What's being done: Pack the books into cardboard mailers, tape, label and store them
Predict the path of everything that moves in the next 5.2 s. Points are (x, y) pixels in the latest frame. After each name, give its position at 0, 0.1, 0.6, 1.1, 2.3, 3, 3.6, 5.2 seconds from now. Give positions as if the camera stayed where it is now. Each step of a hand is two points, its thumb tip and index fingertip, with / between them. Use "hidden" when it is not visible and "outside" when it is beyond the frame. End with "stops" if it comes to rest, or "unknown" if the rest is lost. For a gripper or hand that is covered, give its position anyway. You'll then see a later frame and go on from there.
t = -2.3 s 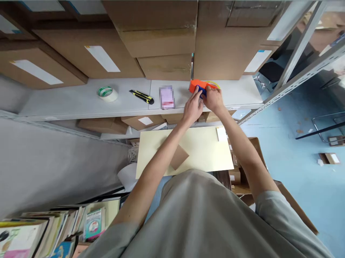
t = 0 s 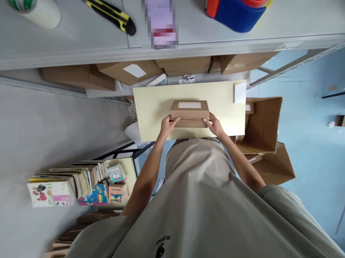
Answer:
small brown cardboard mailer: (190, 113) (198, 107) (203, 107) (204, 107) (210, 105) stops
white adhesive label: (240, 93) (240, 93) (240, 93) (237, 93) (237, 92) (236, 106) (209, 114) (174, 124)
left hand: (179, 117)/(176, 118) (188, 117)/(183, 115) (186, 118)/(182, 108) (204, 108)/(203, 100) (234, 109)/(232, 100) (229, 107)/(225, 110) (208, 118)/(204, 122) (117, 103)/(113, 105)
right hand: (203, 119)/(201, 115) (211, 119)/(210, 112) (232, 104)/(231, 97) (231, 84)/(230, 84) (240, 129)/(244, 128) (247, 96)/(253, 93) (210, 118)/(209, 117) (168, 128)/(175, 130)

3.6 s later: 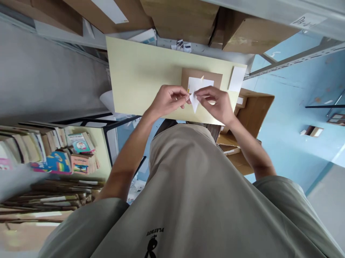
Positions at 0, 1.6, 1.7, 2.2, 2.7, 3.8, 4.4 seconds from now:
white adhesive label: (196, 95) (152, 97) (153, 96) (162, 97) (180, 102) (199, 87) (200, 87)
label backing paper scrap: hidden (29, 57) (97, 69) hidden hidden hidden hidden
left hand: (192, 97)/(187, 101) (75, 49)/(70, 52) (104, 66)/(100, 65) (152, 97)/(149, 97) (165, 96)/(164, 102) (190, 84)/(186, 85) (190, 82)/(188, 84)
right hand: (195, 97)/(195, 96) (141, 98)/(151, 104) (141, 96)/(153, 103) (146, 96)/(158, 103) (191, 103)/(194, 106) (211, 89)/(211, 94) (211, 88)/(211, 93)

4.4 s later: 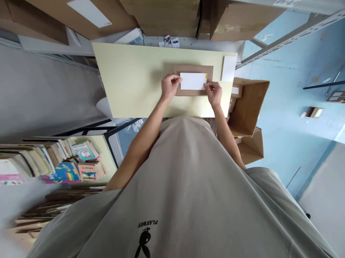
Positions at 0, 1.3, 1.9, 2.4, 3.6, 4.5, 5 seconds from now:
small brown cardboard mailer: (193, 80) (193, 80) (193, 80) (193, 80) (193, 80) (194, 82) (185, 101)
white adhesive label: (193, 81) (192, 82) (190, 82) (190, 84) (193, 84) (194, 83) (208, 91)
left hand: (182, 77)/(180, 80) (182, 78)/(180, 82) (185, 77)/(181, 69) (190, 93)/(185, 76) (185, 87)/(181, 93) (179, 104)/(178, 91) (169, 100)/(166, 96)
right hand: (203, 81)/(205, 86) (202, 81)/(203, 87) (194, 84)/(190, 79) (193, 87)/(198, 75) (188, 88)/(190, 75) (208, 95)/(208, 91) (198, 104)/(202, 104)

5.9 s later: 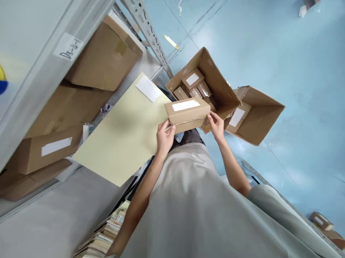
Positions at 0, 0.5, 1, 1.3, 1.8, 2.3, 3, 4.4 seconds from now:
small brown cardboard mailer: (188, 114) (206, 111) (203, 106) (203, 106) hidden hidden hidden hidden
white adhesive label: (186, 105) (205, 103) (205, 108) (205, 108) hidden hidden hidden hidden
left hand: (174, 125)/(171, 119) (197, 114)/(194, 107) (183, 96)/(182, 89) (172, 114)/(174, 106) (152, 148)/(147, 137) (125, 214)/(114, 214) (140, 247)/(135, 249) outside/(103, 257)
right hand: (207, 114)/(205, 111) (217, 111)/(219, 109) (186, 104)/(187, 106) (189, 108)/(190, 109) (168, 116)/(170, 112) (109, 213)/(112, 199) outside/(113, 251) (87, 251)/(88, 247)

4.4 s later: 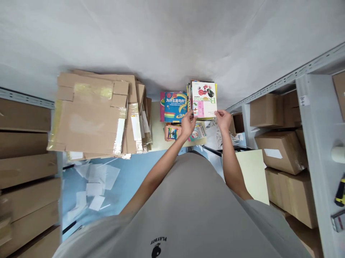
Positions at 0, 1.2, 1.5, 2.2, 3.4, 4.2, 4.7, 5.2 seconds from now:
white and pink book: (204, 100) (142, 124) (131, 131) (129, 134) (206, 100) stops
turquoise cartoon storybook: hidden (193, 108) (193, 108) (193, 108) (169, 104) (242, 174) (281, 213) (293, 221)
left hand: (199, 113)/(196, 110) (119, 146)/(122, 138) (102, 141)/(103, 134) (110, 137)/(112, 133) (163, 117)/(158, 122) (227, 164)/(224, 161) (271, 206)/(259, 196) (287, 220)/(273, 208)
right hand: (213, 111)/(214, 112) (151, 133)/(161, 125) (131, 138)/(146, 133) (131, 141)/(144, 133) (211, 102)/(212, 100) (245, 186)/(244, 183) (280, 222)/(272, 212) (289, 224)/(278, 212)

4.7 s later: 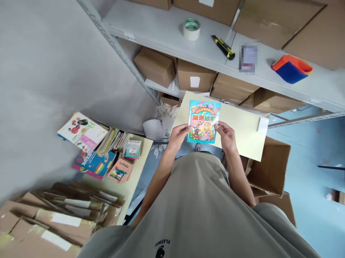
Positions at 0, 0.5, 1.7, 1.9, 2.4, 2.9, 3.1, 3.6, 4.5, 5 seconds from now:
turquoise cartoon storybook: (203, 122) (226, 110) (232, 111) (224, 108) (228, 108) (224, 113) (221, 113) (223, 112) (216, 107) (231, 109)
left hand: (194, 127)/(193, 129) (220, 116)/(215, 118) (222, 113)/(216, 115) (218, 112)/(212, 113) (226, 120)/(220, 110) (216, 115)/(211, 116) (217, 114)/(211, 115) (221, 119)/(216, 113) (215, 113)/(209, 112) (215, 111)/(207, 107)
right hand: (214, 125)/(213, 123) (232, 112)/(227, 113) (236, 112)/(229, 113) (237, 110)/(232, 107) (234, 111)/(226, 110) (234, 114)/(226, 113) (230, 113)/(226, 111) (226, 116)/(222, 119) (227, 115)/(222, 107) (235, 114)/(227, 114)

